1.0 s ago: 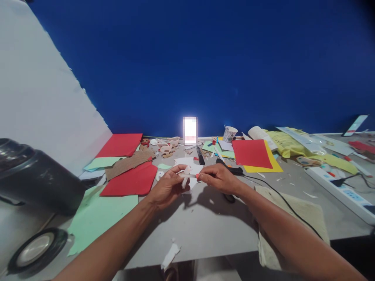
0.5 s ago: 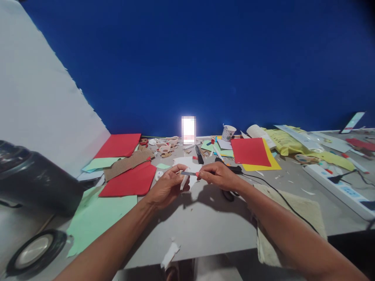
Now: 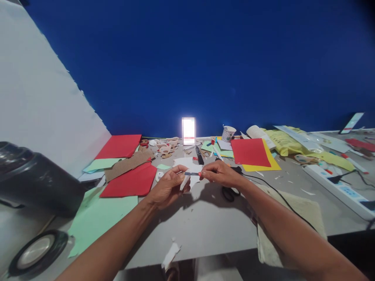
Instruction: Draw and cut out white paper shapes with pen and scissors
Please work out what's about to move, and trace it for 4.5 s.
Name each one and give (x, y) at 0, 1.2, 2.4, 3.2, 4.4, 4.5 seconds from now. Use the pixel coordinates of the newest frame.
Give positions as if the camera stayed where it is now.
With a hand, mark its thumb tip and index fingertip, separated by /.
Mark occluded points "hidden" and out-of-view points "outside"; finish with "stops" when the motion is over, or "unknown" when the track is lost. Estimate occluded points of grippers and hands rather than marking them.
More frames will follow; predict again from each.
red utility knife: (200, 175) (201, 170) (194, 176) (204, 162) stops
left hand: (189, 176)/(187, 173) (192, 176)/(196, 182) (188, 179)/(185, 171) (186, 175)/(185, 171) (191, 175)/(191, 176) (189, 174)/(190, 176)
right hand: (200, 174)/(203, 182) (195, 182)/(195, 181) (194, 176)/(200, 185) (202, 162)/(204, 170) (202, 159)/(199, 168) (204, 157)/(200, 170)

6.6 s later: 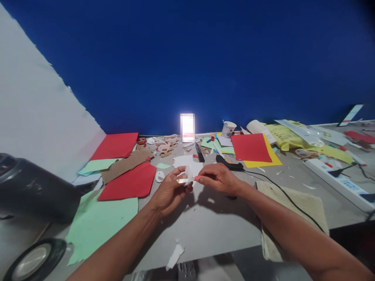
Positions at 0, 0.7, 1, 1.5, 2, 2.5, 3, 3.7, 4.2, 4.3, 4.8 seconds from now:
red utility knife: (196, 179) (198, 177) (200, 175) (201, 174) (200, 176) (213, 159) (212, 158) (202, 167) (204, 164) (203, 165) (195, 174)
left hand: (192, 178)/(187, 169) (193, 181)/(187, 170) (192, 178)/(188, 171) (192, 178)/(189, 172) (193, 181)/(189, 172) (195, 179)/(188, 170) (192, 182)/(190, 175) (182, 180)/(182, 181) (190, 175)/(184, 169) (194, 178)/(188, 174) (188, 175)/(184, 169)
right hand: (196, 179)/(202, 185) (198, 178)/(202, 183) (200, 176)/(204, 182) (201, 175)/(206, 181) (200, 178)/(204, 184) (205, 164)/(205, 168) (203, 163)/(205, 166) (192, 170)/(191, 167) (193, 176)/(193, 171) (193, 174)/(194, 171) (196, 173)/(200, 182)

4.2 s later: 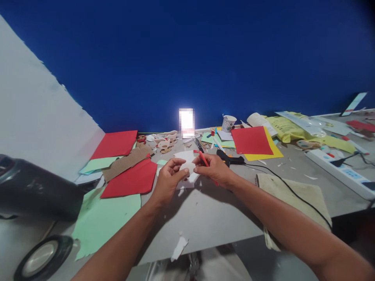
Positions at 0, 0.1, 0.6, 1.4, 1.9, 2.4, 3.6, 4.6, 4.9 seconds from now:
small white foam cutout: (187, 170) (187, 171) (184, 173) (185, 177) (186, 177) (185, 172) (186, 176) (186, 178) (186, 175)
red utility knife: (204, 159) (203, 161) (196, 169) (197, 169) (199, 168) (208, 155) (196, 170) (200, 166) (204, 160)
right hand: (193, 172)/(193, 167) (194, 170)/(194, 167) (196, 168)/(200, 177) (198, 168)/(202, 177) (199, 169)/(202, 175) (200, 162)/(201, 165) (196, 170)/(201, 177) (199, 166)/(203, 175) (203, 160)/(201, 173)

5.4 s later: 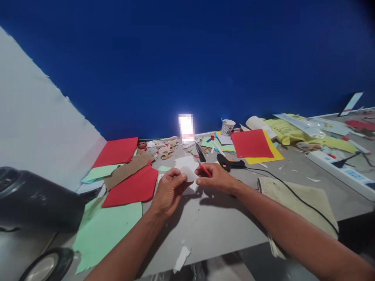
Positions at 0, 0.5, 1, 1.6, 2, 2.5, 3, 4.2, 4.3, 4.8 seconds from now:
small white foam cutout: (188, 173) (188, 175) (187, 173) (190, 175) (196, 182) (189, 178) (189, 179) stops
red utility knife: (204, 169) (206, 165) (206, 161) (206, 166) (205, 170) (196, 181) (195, 180) (200, 174) stops
left hand: (189, 175)/(181, 177) (191, 175)/(190, 172) (189, 175)/(187, 171) (193, 180)/(189, 174) (197, 184)/(198, 175) (192, 180)/(187, 170) (193, 181)/(187, 171) (191, 179)/(188, 174) stops
right hand: (196, 182)/(197, 178) (195, 176)/(198, 176) (206, 155)/(201, 169) (196, 180)/(196, 174) (201, 179)/(198, 175) (195, 182)/(197, 190) (196, 182)/(198, 189) (200, 174)/(205, 181) stops

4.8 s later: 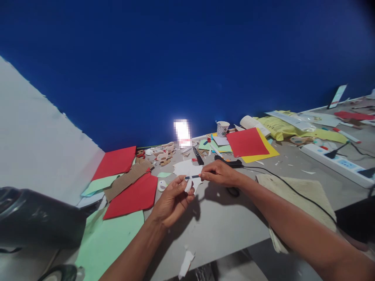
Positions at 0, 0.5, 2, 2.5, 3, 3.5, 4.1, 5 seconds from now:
small white foam cutout: (189, 185) (189, 184) (187, 177) (189, 179) (187, 179) (188, 179) (187, 181) (187, 178)
red utility knife: (200, 176) (202, 175) (197, 183) (197, 184) (197, 181) (199, 179) (202, 173) (202, 171)
right hand: (200, 176)/(205, 183) (200, 177)/(205, 183) (197, 181)/(203, 187) (196, 183)/(203, 188) (197, 181)/(203, 184) (199, 178)/(204, 181) (200, 173)/(207, 177) (197, 185)/(197, 183)

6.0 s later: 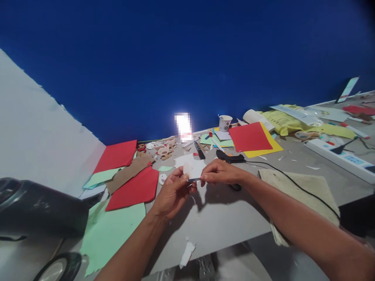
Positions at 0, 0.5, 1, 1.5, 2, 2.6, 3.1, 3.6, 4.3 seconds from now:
red utility knife: (200, 179) (199, 182) (200, 178) (202, 173) (205, 164) (200, 175) (203, 170) (212, 155) (204, 164)
right hand: (201, 179)/(203, 187) (200, 182)/(203, 188) (201, 179)/(206, 184) (202, 174)/(207, 179) (205, 166)/(208, 172) (200, 179)/(205, 183) (203, 172)/(206, 177) (204, 163)/(204, 165) (198, 171)/(201, 177)

